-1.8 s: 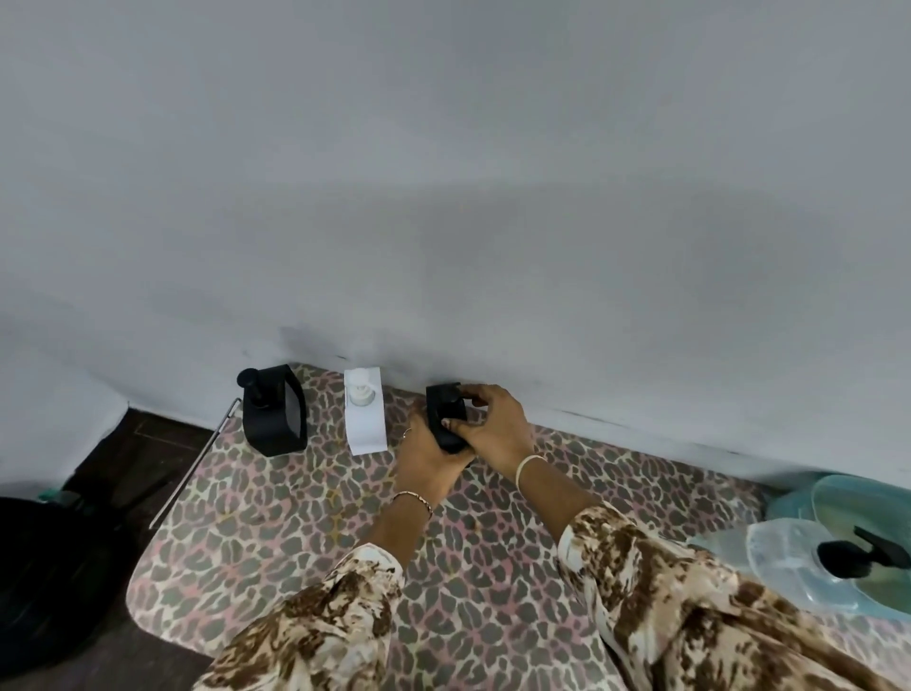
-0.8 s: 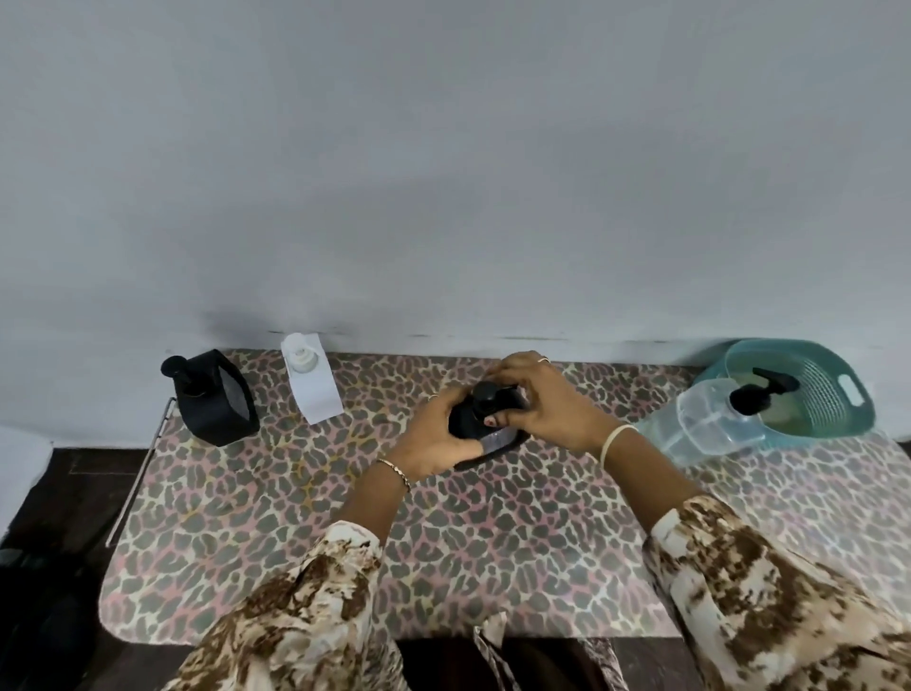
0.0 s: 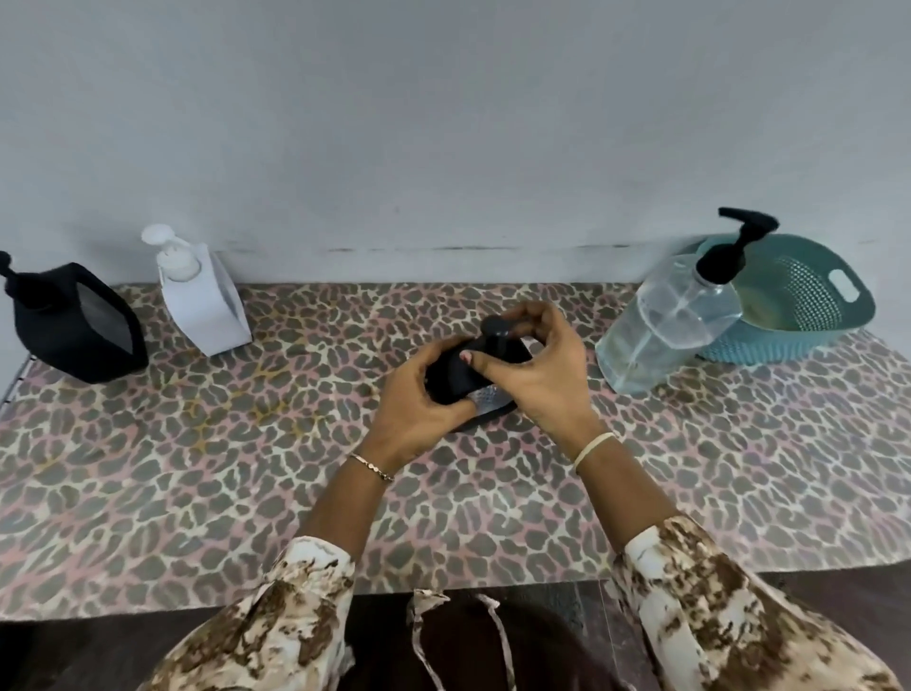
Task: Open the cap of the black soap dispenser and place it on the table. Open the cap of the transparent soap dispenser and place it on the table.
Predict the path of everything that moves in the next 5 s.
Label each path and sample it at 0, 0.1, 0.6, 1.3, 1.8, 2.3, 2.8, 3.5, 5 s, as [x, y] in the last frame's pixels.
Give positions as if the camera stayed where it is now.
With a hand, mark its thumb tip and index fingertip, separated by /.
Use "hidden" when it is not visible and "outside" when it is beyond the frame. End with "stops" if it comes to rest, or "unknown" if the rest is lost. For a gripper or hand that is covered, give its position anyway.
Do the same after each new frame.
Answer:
black square soap dispenser bottle: [477, 379] [478, 382] [477, 387] [484, 387] [483, 388] [482, 392] [481, 380] [449, 363] [442, 370]
short black pump head: [492, 343] [494, 343] [490, 338] [487, 345] [491, 345] [508, 336] [657, 364] [570, 410] [596, 416]
left hand: [475, 404]/[474, 340] [482, 406]/[476, 341] [497, 415]/[466, 333] [488, 412]/[447, 332] [484, 410]/[453, 341] [485, 412]/[452, 352] [483, 408]/[438, 342] [462, 397]/[408, 340] [721, 344]/[682, 257]
right hand: [467, 353]/[505, 314] [473, 356]/[510, 314] [461, 362]/[498, 334] [514, 362]/[518, 337] [483, 363]/[510, 336] [482, 355]/[502, 326] [632, 379]/[661, 354] [548, 411]/[594, 390] [706, 282]/[728, 257]

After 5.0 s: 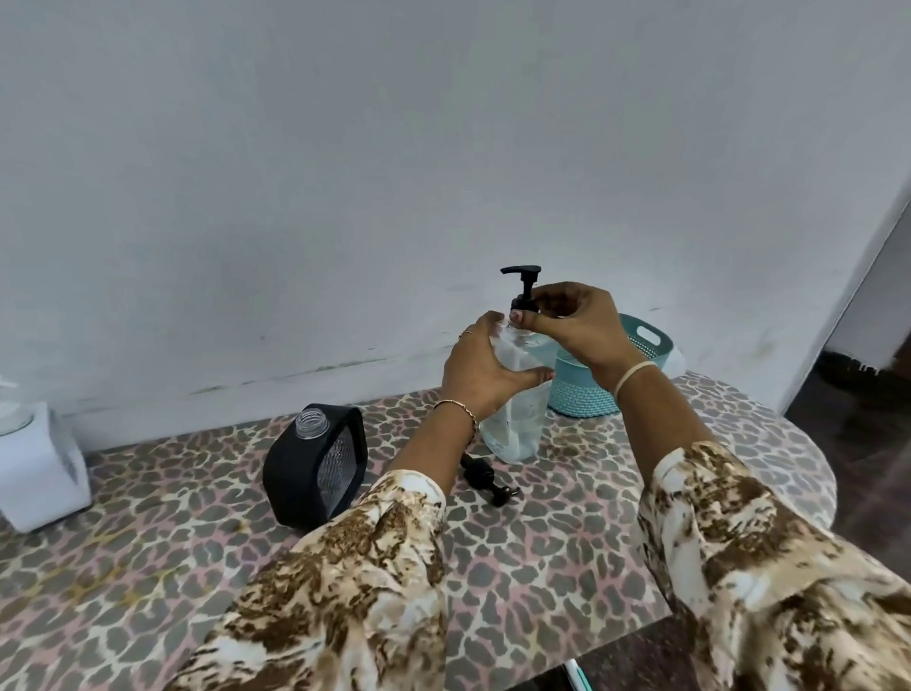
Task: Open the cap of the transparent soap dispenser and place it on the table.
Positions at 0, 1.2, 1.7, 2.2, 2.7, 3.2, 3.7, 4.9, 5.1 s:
black pump head with long white tube: [525, 302] [521, 302] [520, 303] [521, 302] [525, 297] [541, 262] [655, 173] [617, 437] [604, 442]
left hand: [554, 370]/[504, 317] [550, 369]/[500, 319] [552, 371]/[500, 317] [554, 370]/[499, 318] [554, 373]/[501, 320] [554, 373]/[501, 318] [560, 378]/[502, 321] [510, 401]/[484, 337] [507, 405]/[475, 344]
right hand: [516, 319]/[527, 302] [497, 311]/[523, 298] [509, 317]/[517, 301] [508, 301]/[523, 286] [509, 307]/[522, 285] [522, 269]/[532, 260] [630, 174]/[639, 157] [609, 410]/[636, 410] [588, 429]/[613, 423]

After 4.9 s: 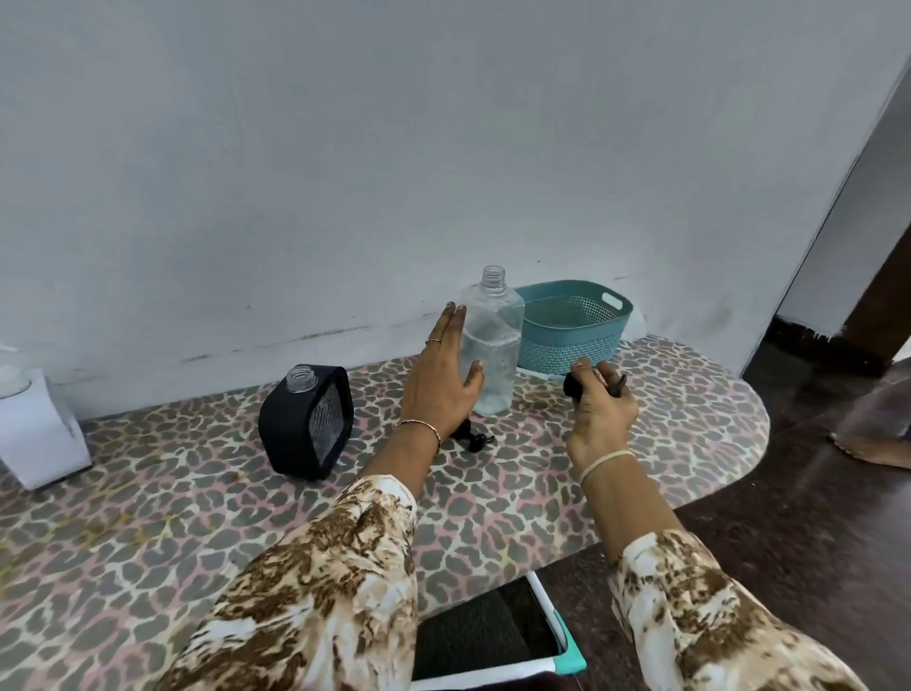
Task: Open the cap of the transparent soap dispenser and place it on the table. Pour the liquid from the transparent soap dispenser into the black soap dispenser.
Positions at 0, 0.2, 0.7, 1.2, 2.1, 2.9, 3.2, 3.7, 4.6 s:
transparent soap dispenser bottle: [491, 346] [491, 346] [491, 346] [489, 345] [485, 343] [417, 315] [386, 347] [394, 367] [395, 360]
black pump head with long white tube: [576, 385] [567, 391] [556, 404] [553, 408] [546, 415] hidden hidden hidden hidden
left hand: [482, 357]/[457, 299] [480, 362]/[450, 307] [480, 369]/[455, 322] [411, 333]/[371, 283] [334, 428]/[285, 397] [332, 427]/[290, 408] stops
right hand: [571, 362]/[595, 363] [553, 382]/[575, 376] [532, 407]/[550, 381] [458, 357]/[510, 321] [449, 346]/[507, 327] [397, 329]/[426, 295] [390, 385]/[390, 340] [397, 400]/[387, 352] [407, 373]/[388, 343]

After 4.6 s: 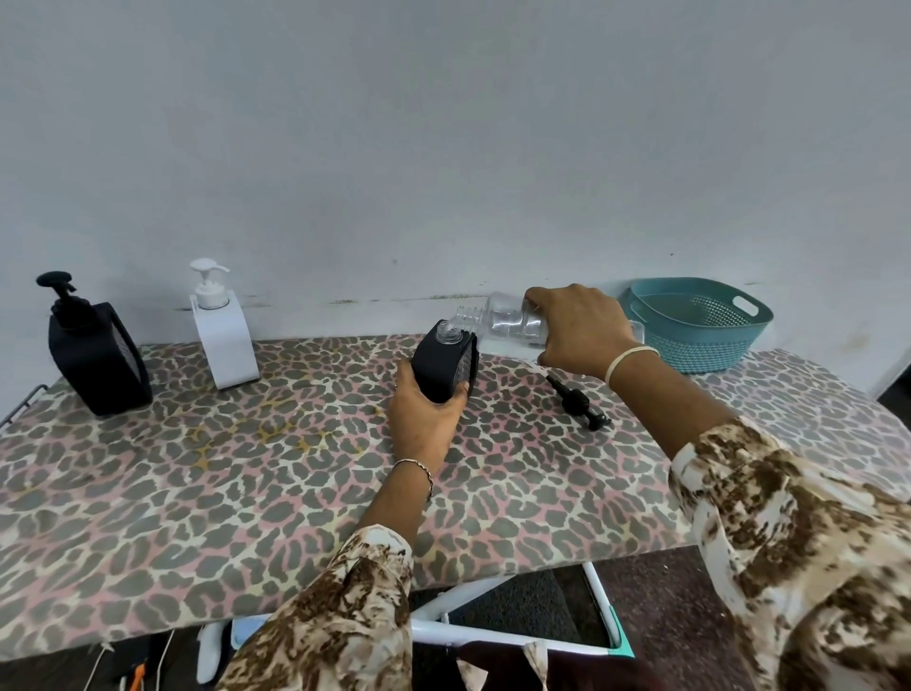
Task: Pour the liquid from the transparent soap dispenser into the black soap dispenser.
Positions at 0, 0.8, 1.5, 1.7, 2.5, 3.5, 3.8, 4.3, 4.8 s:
left hand: [467, 384]/[432, 360] [466, 394]/[432, 358] [465, 407]/[423, 355] [464, 409]/[424, 356] stops

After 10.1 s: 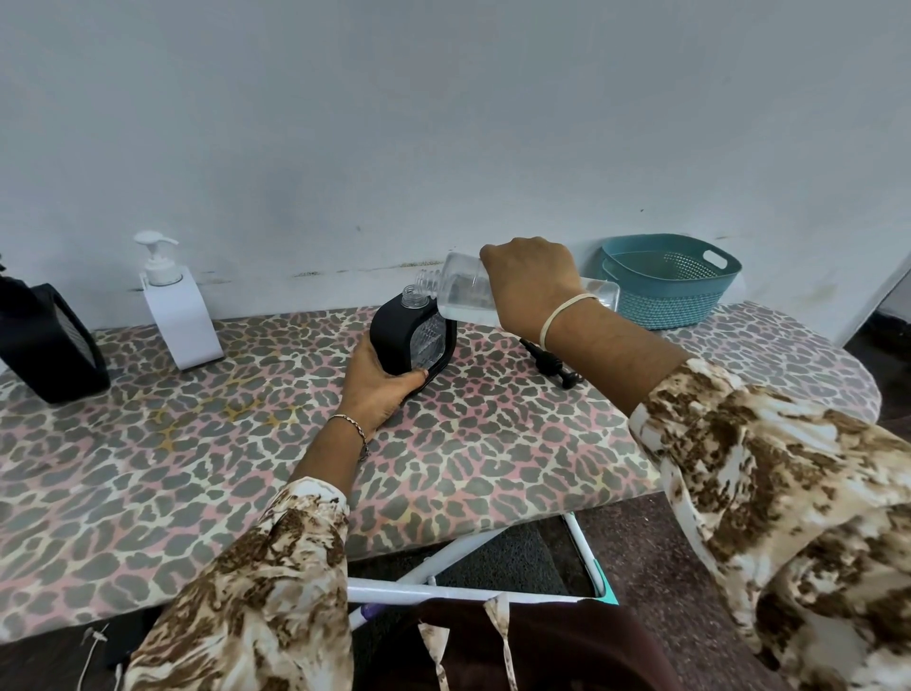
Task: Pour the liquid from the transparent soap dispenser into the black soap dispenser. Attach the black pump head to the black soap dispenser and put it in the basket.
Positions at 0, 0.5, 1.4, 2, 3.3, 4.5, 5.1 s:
black square soap dispenser bottle: [413, 336] [414, 336] [412, 336] [421, 347] [434, 352] stops
short black pump head: [549, 365] [549, 365] hidden hidden [554, 366] [535, 242] [482, 222]
transparent soap dispenser bottle: [512, 292] [512, 292] [500, 330] [503, 301] [498, 309] stops
left hand: [429, 376]/[394, 331] [429, 376]/[395, 331] [430, 375]/[397, 332] [422, 372]/[400, 340] [443, 388]/[396, 346] [441, 392]/[398, 345] [432, 389]/[400, 342]
right hand: [518, 281]/[498, 263] [519, 279]/[499, 263] [499, 344]/[503, 303] [465, 301]/[511, 281] [539, 386]/[577, 368] [544, 207]/[556, 216] [483, 173]/[495, 189]

